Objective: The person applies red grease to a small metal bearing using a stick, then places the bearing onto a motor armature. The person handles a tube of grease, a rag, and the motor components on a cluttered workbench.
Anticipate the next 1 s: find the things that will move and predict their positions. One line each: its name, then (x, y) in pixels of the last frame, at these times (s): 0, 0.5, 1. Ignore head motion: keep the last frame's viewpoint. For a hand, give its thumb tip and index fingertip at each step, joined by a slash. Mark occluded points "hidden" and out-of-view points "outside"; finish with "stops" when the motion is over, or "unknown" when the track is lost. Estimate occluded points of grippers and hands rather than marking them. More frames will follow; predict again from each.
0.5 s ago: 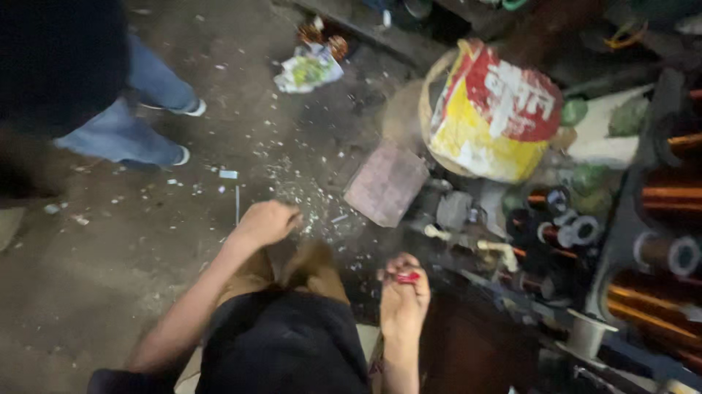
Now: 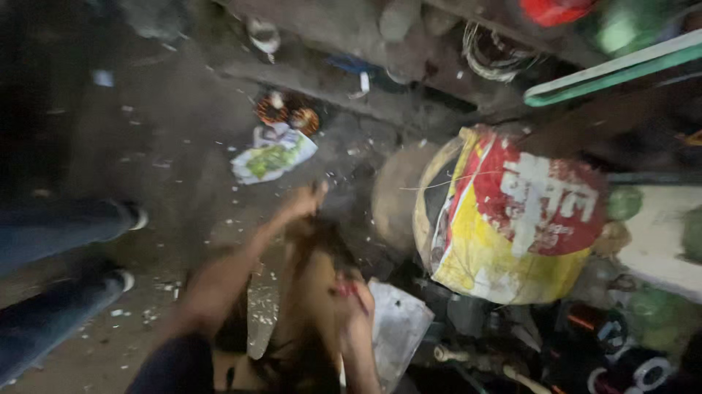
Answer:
small red grease tube: (346, 289) (362, 175) (345, 177)
dark metal motor armature: (317, 194) (349, 58) (327, 66)
left hand: (327, 176)/(318, 192) (356, 27)/(352, 42) (324, 66)/(319, 70)
right hand: (344, 288)/(345, 281) (361, 173)/(358, 167) (351, 184)/(346, 177)

